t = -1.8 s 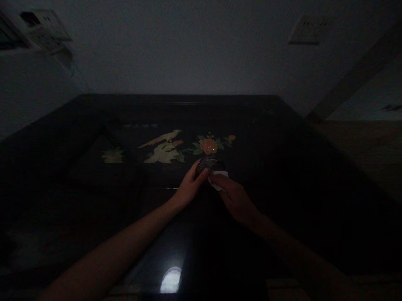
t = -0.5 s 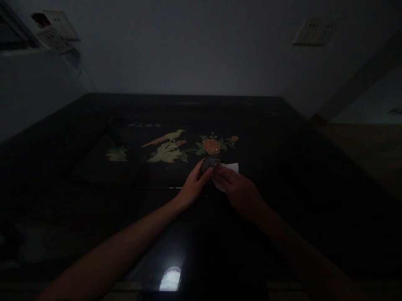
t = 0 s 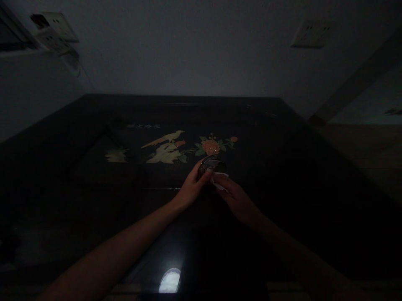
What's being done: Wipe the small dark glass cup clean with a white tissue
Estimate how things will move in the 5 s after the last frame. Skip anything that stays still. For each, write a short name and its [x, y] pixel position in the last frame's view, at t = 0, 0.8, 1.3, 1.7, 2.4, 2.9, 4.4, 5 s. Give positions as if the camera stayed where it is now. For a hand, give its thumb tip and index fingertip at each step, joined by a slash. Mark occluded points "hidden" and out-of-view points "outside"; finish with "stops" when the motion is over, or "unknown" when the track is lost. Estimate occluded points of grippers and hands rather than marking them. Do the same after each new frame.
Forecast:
white tissue: [220, 181] [225, 174] [227, 174] [221, 180] [222, 177] [227, 172] [225, 172] [225, 174]
right hand: [216, 188]/[204, 177] [220, 186]/[206, 179] [221, 184]/[206, 177] [216, 188]/[203, 179] [218, 189]/[204, 177] [222, 182]/[209, 175] [221, 183]/[207, 175] [220, 186]/[206, 175]

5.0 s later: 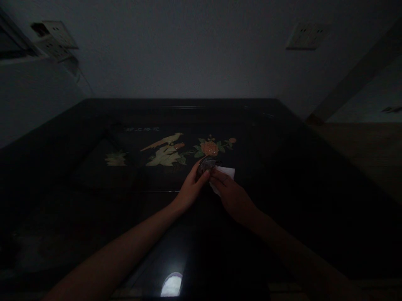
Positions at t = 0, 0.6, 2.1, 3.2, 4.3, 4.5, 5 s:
white tissue: [224, 176] [217, 179] [212, 178] [223, 174] [225, 170] [225, 172] [218, 181]
left hand: [209, 171]/[209, 160] [213, 176]/[210, 157] [210, 172]/[208, 156] [220, 191]/[207, 155] [205, 170]/[211, 162] stops

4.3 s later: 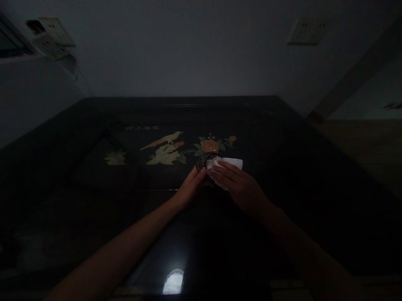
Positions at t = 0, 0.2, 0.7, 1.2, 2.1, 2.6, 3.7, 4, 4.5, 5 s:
white tissue: [226, 167] [226, 170] [219, 179] [221, 176] [220, 178] [217, 179] [216, 179] [217, 178] [226, 172] [226, 174]
right hand: [226, 181]/[206, 174] [224, 183]/[206, 177] [213, 189]/[203, 175] [219, 187]/[204, 177] [219, 191]/[203, 177] [215, 184]/[205, 175] [214, 188]/[202, 176] [215, 182]/[207, 172] [223, 183]/[208, 176] [222, 186]/[208, 176]

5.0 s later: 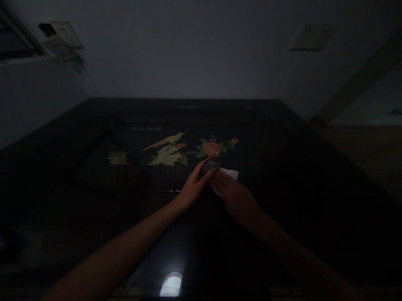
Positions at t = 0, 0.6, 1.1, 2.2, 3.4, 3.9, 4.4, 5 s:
white tissue: [227, 177] [218, 183] [226, 176] [219, 183] [226, 176] [217, 182] [223, 177] [227, 176]
right hand: [223, 189]/[209, 178] [214, 184]/[204, 179] [222, 187]/[208, 179] [214, 189]/[203, 182] [223, 187]/[209, 177] [214, 185]/[205, 178] [222, 189]/[205, 181] [225, 189]/[208, 179]

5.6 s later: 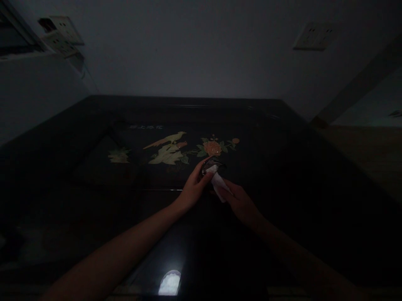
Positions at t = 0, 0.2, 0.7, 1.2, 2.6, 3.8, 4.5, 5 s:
small dark glass cup: [214, 169] [214, 169] [207, 168] [201, 163] [217, 179] [221, 179] [224, 181] [221, 186]
white tissue: [219, 183] [222, 180] [224, 173] [228, 168] [220, 205] [203, 177] [209, 175] [212, 178]
left hand: [214, 170]/[213, 158] [213, 170]/[212, 158] [205, 163]/[206, 158] [197, 160]/[198, 156] [219, 189]/[212, 165] [203, 165]/[202, 168] [204, 170]/[209, 157] [209, 175]/[215, 160]
right hand: [216, 186]/[206, 180] [218, 190]/[205, 179] [230, 182]/[216, 171] [236, 170]/[230, 157] [231, 174]/[217, 169] [229, 176]/[226, 169] [228, 177]/[221, 171] [214, 189]/[213, 175]

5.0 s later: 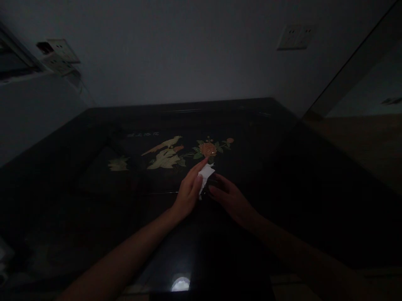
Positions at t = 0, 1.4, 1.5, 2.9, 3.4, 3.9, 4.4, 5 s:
small dark glass cup: [215, 184] [213, 185] [213, 185] [208, 184] [213, 188] [213, 185] [202, 183] [213, 185]
left hand: [202, 174]/[208, 160] [198, 172]/[205, 161] [202, 177]/[208, 164] [193, 169]/[203, 162] [206, 180]/[211, 166] [198, 171]/[207, 170] [195, 166]/[208, 165] [200, 177]/[209, 165]
right hand: [208, 186]/[208, 174] [207, 193]/[210, 174] stops

